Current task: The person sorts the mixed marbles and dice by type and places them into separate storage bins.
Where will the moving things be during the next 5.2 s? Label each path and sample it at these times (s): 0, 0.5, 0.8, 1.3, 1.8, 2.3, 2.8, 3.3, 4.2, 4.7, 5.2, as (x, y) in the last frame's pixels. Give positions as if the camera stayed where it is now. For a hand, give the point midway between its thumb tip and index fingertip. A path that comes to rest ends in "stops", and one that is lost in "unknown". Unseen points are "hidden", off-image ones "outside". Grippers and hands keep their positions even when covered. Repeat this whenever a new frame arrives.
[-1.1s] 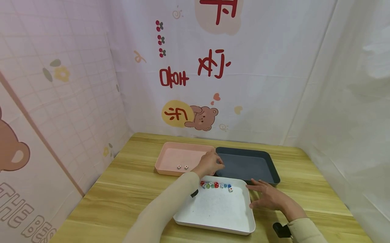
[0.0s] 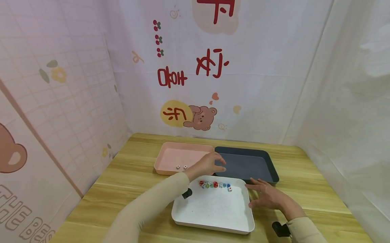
left hand: (227, 169) (220, 175) (216, 180) (205, 187) (203, 187) (202, 187) (202, 186) (201, 187) (199, 188) (199, 189) (199, 185)

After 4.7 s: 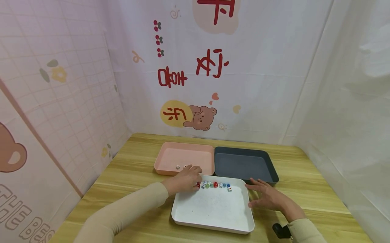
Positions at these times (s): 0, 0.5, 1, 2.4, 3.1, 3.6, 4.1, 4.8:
red die: (198, 184) (197, 181) (199, 178) (196, 157) (190, 163) (190, 167) stops
left hand: (199, 189) (199, 185) (200, 181) (196, 160) (190, 166) (190, 165) (192, 166) (194, 165)

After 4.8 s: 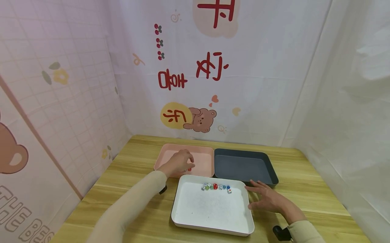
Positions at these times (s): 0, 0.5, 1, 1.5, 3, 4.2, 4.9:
left hand: (194, 166) (196, 168) (199, 172) (199, 173) (201, 174) (204, 189) (204, 192)

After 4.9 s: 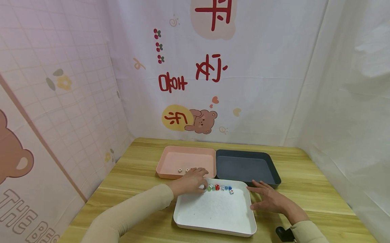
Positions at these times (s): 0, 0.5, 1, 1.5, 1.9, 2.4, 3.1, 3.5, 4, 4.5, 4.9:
white die with blue pips: (205, 188) (204, 188) (203, 178) (201, 159) (198, 155) (196, 161) (198, 167) (197, 171) stops
left hand: (206, 193) (204, 192) (203, 179) (201, 162) (198, 158) (196, 163) (198, 168) (197, 167) (198, 168) (195, 176) (185, 186)

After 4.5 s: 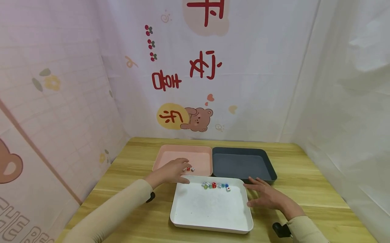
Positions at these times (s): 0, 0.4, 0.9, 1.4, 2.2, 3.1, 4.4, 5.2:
left hand: (190, 176) (181, 185) (177, 192) stops

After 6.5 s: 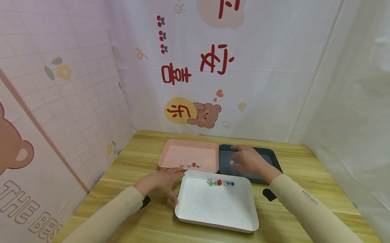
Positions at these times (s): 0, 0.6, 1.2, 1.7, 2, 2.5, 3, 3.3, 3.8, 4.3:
white die: (232, 162) hidden hidden (206, 168) stops
right hand: (232, 165) (227, 168) (209, 168) (208, 169) (211, 166) (218, 166) (222, 178) (226, 185) (233, 187) (235, 184)

